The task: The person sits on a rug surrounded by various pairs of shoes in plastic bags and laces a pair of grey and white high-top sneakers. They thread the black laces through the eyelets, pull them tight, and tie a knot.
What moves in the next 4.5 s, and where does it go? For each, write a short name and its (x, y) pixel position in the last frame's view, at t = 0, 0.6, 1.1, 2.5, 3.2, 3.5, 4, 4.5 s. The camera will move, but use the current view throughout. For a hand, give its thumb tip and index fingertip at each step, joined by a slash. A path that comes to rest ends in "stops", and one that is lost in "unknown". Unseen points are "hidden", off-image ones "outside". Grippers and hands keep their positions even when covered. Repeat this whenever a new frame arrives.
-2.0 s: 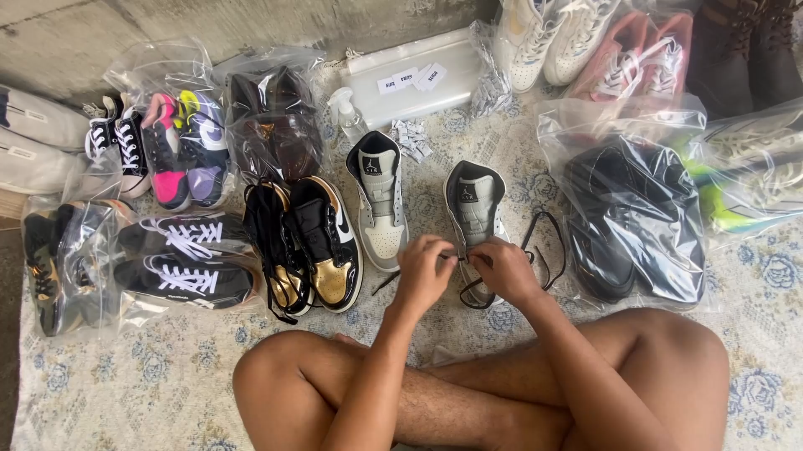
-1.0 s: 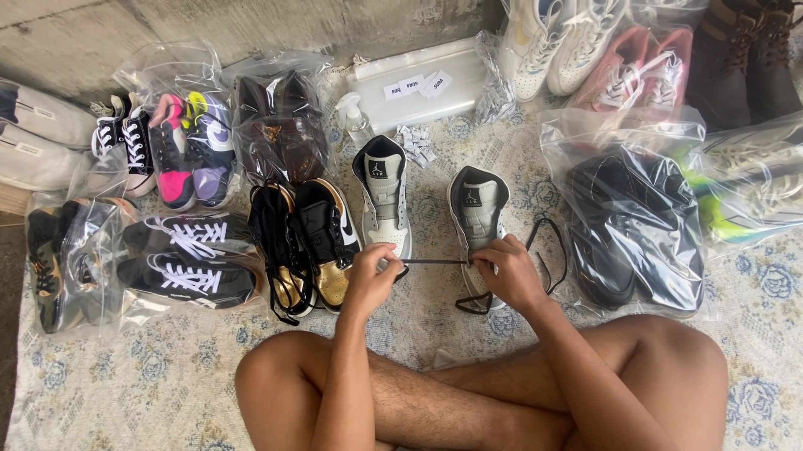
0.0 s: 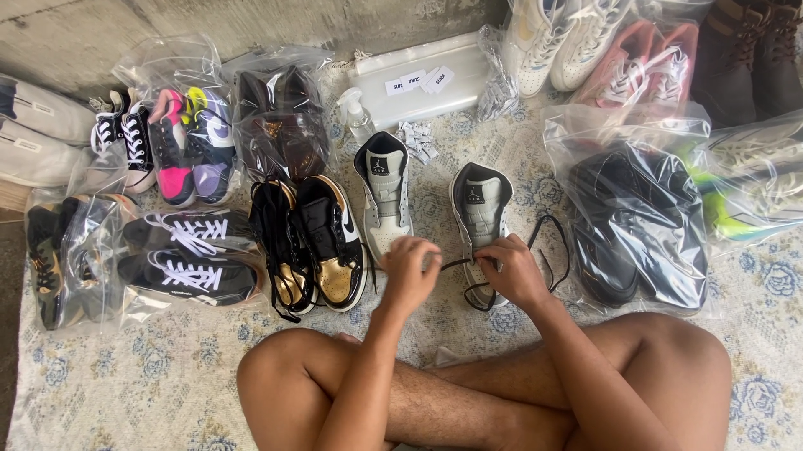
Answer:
black shoelace: (459, 262) (462, 260) (444, 257) (465, 258) (451, 259) (449, 258) (480, 259) (482, 261)
left hand: (436, 255)/(439, 251) (449, 264)/(446, 266) (386, 253)/(388, 258) (447, 264)/(445, 264) (421, 261)/(421, 263) (407, 257)/(408, 261) (458, 265)/(458, 259) (461, 264)/(458, 266)
right hand: (480, 263)/(477, 258) (482, 263)/(477, 259) (483, 261)/(479, 256) (487, 261)/(481, 255) (484, 261)/(479, 256) (484, 261)/(476, 256) (510, 260)/(504, 247) (502, 265)/(506, 265)

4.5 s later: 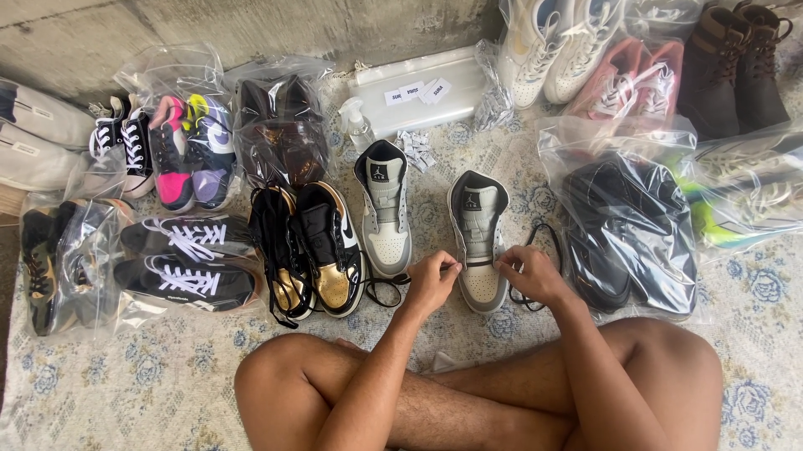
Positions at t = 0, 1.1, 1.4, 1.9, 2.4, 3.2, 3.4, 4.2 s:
black shoelace: (478, 264) (475, 265) (476, 269) (465, 307) (481, 349) (465, 248) (463, 251) (449, 255)
left hand: (458, 267)/(455, 269) (429, 269)/(434, 279) (415, 261)/(418, 272) (349, 263)/(367, 282) unknown
right hand: (498, 268)/(502, 269) (534, 263)/(526, 277) (560, 250)/(552, 262) (628, 234)/(615, 270) outside (481, 234)/(472, 244) (477, 245)/(467, 244) (454, 286)/(457, 261)

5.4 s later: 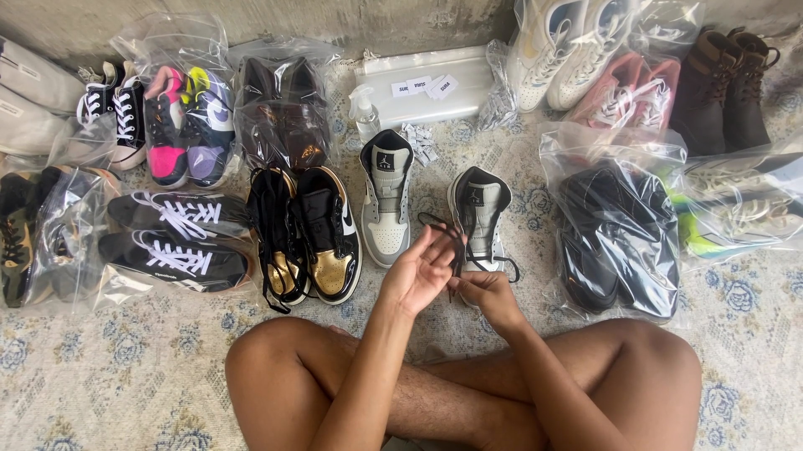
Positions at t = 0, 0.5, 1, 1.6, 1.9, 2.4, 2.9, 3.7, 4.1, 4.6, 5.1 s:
black shoelace: (459, 253) (461, 256) (460, 256) (461, 254) (471, 264) (471, 269) stops
left hand: (427, 228)/(440, 227) (464, 286)/(462, 280) (460, 285)/(461, 278) (445, 259)/(448, 266) (461, 275)/(481, 255) (463, 276)/(474, 272) (479, 297)/(479, 296) (474, 305)/(472, 301) (464, 278)/(465, 264) (460, 275)/(460, 268) (463, 280)/(465, 272)
right hand: (454, 283)/(450, 284) (471, 266)/(464, 268) (463, 269)/(456, 275) (474, 270)/(468, 279) (470, 277)/(464, 287) (489, 268)/(471, 287) (475, 278)/(468, 270) (467, 284)/(463, 283) stops

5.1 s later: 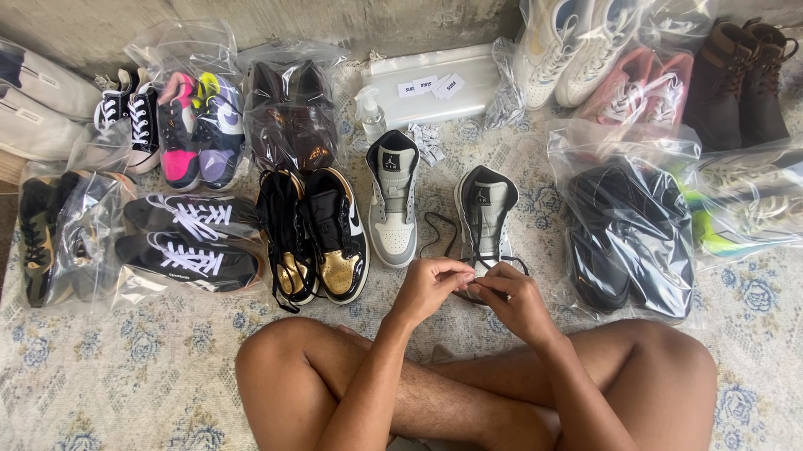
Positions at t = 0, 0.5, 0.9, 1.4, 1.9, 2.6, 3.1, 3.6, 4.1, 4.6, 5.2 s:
black shoelace: (472, 269) (479, 268) (481, 268) (487, 262) (505, 236) (513, 238) (497, 254) (495, 258) (504, 259) (524, 231) (494, 226)
left hand: (469, 278)/(472, 270) (479, 283)/(478, 263) (481, 279)/(479, 274) (486, 247)/(489, 242) (504, 206)/(502, 203) (490, 139)/(488, 134) (458, 161)/(456, 159) (459, 230)/(458, 231) (495, 267)/(516, 237) (512, 205)/(531, 201) (448, 150)/(461, 134)
right hand: (476, 288)/(473, 284) (480, 286)/(475, 288) (481, 283)/(480, 293) (493, 272)/(486, 297) (509, 255)/(493, 279) (535, 300)/(523, 332) (530, 332)/(525, 364) (538, 283)/(527, 319) (522, 255)/(514, 298) (534, 242)/(515, 280) (520, 278)/(503, 309)

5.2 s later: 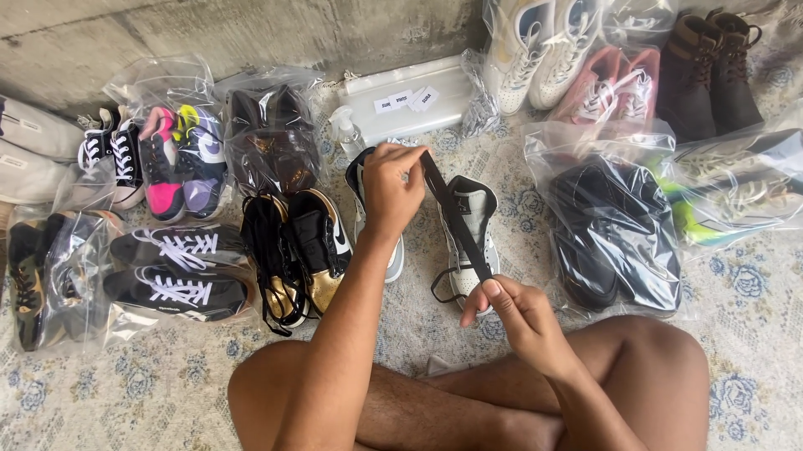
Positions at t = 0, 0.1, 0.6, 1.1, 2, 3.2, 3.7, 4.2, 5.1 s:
black shoelace: (464, 234) (462, 231) (458, 225) (461, 228) (465, 222) (484, 209) (491, 209) (529, 206) (451, 216)
left hand: (417, 163)/(428, 147) (411, 154)/(423, 136) (400, 147)/(405, 128) (413, 151)/(418, 138) (454, 223)/(456, 189) (461, 214)/(461, 173) (483, 242)/(467, 174) (486, 257)/(469, 174) (481, 217)/(474, 181)
right hand: (489, 285)/(477, 316) (491, 289)/(481, 317) (497, 291)/(489, 320) (494, 290)/(490, 319) (481, 224)/(471, 256) (487, 213)/(471, 249) (498, 212)/(482, 242) (561, 215)/(546, 249) (443, 241)/(431, 271)

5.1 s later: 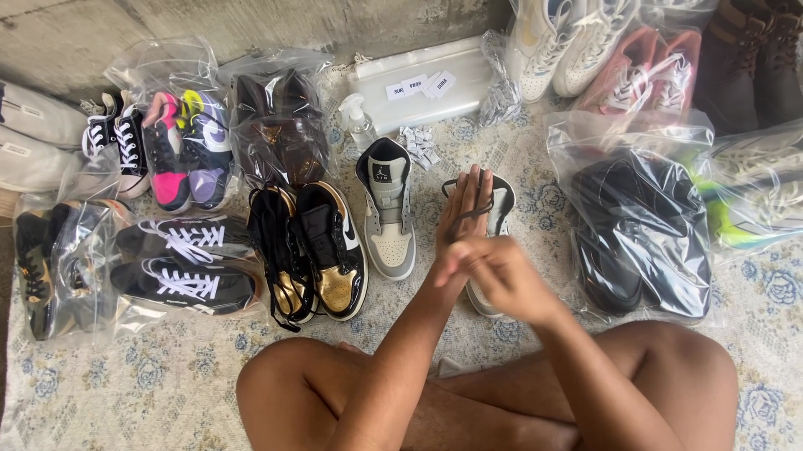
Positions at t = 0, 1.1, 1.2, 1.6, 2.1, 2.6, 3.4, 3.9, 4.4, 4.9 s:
black shoelace: (464, 219) (496, 233) (495, 228) (539, 246) (500, 240) (429, 222) (447, 210) (498, 234) (507, 231) (505, 227)
grey and white high-top sneaker: (492, 232) (487, 250) (488, 248) (487, 245) (490, 244) (490, 244) (489, 230) (487, 247) (490, 244) (487, 250)
left hand: (495, 212)/(489, 174) (483, 277)/(449, 234) (522, 285)/(457, 244) (509, 280)/(458, 245) (511, 281)/(464, 244) (513, 279)/(464, 245) (515, 274)/(475, 242) (516, 281)/(461, 250) (511, 268)/(481, 240) (505, 248)/(515, 236)
right hand: (455, 247)/(441, 277) (508, 207)/(489, 241) (509, 214)/(489, 245) (607, 206)/(588, 232) (547, 205)/(522, 232) (394, 246)/(392, 274) (462, 221)/(443, 244) (510, 191)/(484, 216) (516, 193)/(490, 217) (512, 195)/(489, 220)

